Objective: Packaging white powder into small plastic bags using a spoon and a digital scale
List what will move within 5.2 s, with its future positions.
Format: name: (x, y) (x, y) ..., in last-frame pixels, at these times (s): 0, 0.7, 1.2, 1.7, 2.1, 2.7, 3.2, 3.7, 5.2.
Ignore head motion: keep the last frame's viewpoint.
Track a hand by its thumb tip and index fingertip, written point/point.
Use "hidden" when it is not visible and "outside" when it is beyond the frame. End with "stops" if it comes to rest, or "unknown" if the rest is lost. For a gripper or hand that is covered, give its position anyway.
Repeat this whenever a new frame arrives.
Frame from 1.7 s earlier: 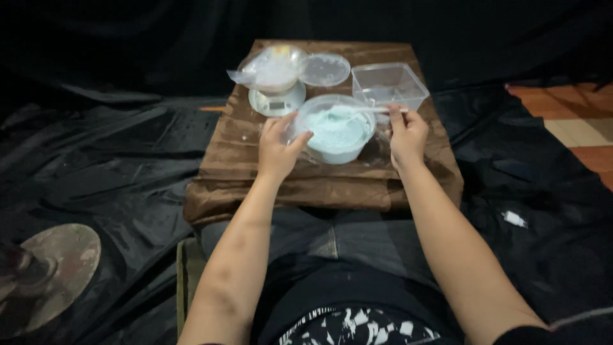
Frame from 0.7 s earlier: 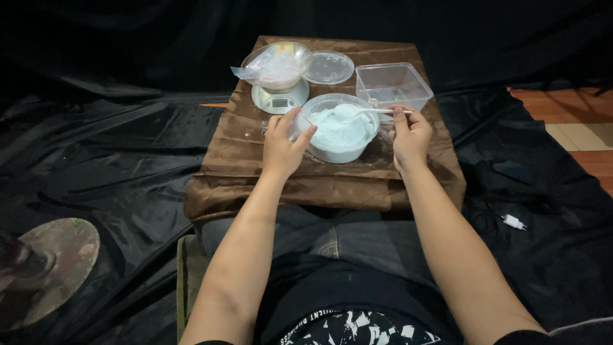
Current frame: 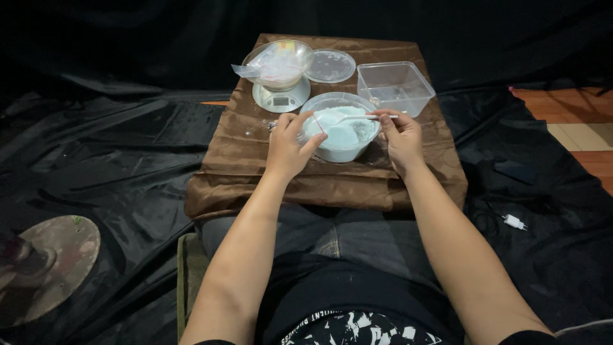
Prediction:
white plastic spoon: (358, 117) (345, 127) (345, 127) (339, 128) (331, 128) (325, 121) (333, 115) (370, 98) (372, 101)
small clear zip bag: (310, 128) (313, 128) (313, 128) (309, 130) (304, 132) (302, 131) (302, 132) (296, 126) (315, 119)
left hand: (324, 137)/(311, 114) (325, 139)/(314, 113) (324, 139)/(312, 112) (324, 140)/(310, 111) (321, 138)/(307, 109) (319, 135)/(306, 111) (319, 135)/(304, 111) (316, 129)/(295, 107) (333, 124)/(314, 101)
right hand: (381, 113)/(375, 111) (366, 127)/(361, 120) (366, 123)/(362, 118) (358, 125)/(353, 120) (350, 128)/(344, 121) (339, 116)/(334, 114) (351, 104)/(346, 104) (398, 96)/(393, 96) (397, 99)/(392, 97)

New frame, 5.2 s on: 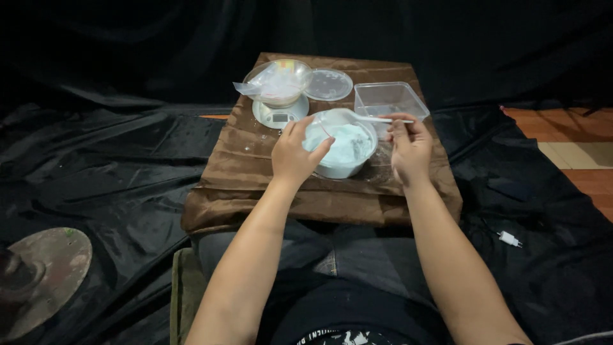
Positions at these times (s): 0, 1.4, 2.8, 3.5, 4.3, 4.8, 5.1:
white plastic spoon: (370, 119) (346, 130) (353, 126) (367, 128) (361, 124) (348, 128) (371, 119)
right hand: (394, 118)/(389, 116) (364, 124)/(359, 122) (372, 118)/(367, 118) (386, 120)/(381, 120) (385, 118)/(381, 118) (366, 120)/(359, 120) (392, 115)/(386, 114)

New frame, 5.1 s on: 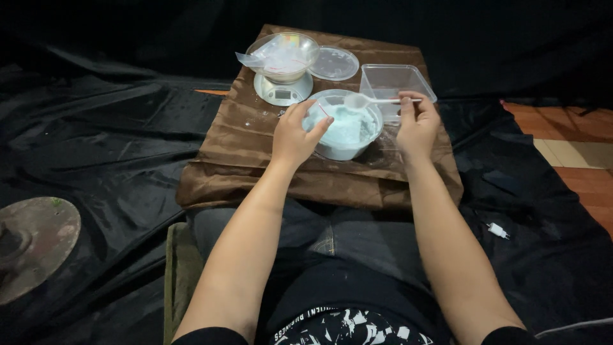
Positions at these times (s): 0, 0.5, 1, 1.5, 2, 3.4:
white plastic spoon: (381, 101) (377, 109) (359, 106) (377, 106) (372, 117) (364, 106)
right hand: (404, 98)/(398, 96) (403, 104)/(397, 104) (380, 100)/(374, 100) (403, 106)/(397, 104) (387, 114)/(383, 111) (390, 103)/(381, 100)

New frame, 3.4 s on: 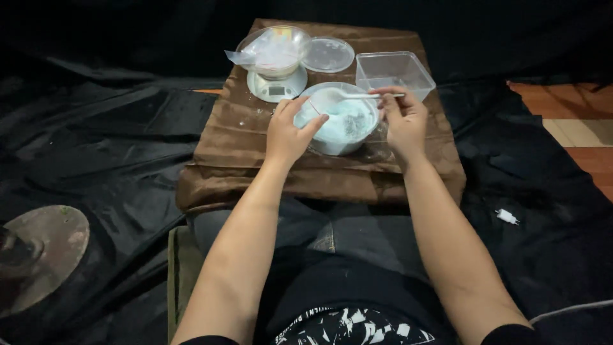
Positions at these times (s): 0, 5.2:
white plastic spoon: (357, 97) (376, 110)
small clear zip bag: (307, 114) (344, 67)
left hand: (326, 117)/(308, 98) (327, 97)/(341, 67)
right hand: (384, 92)/(375, 89) (417, 144)/(445, 117)

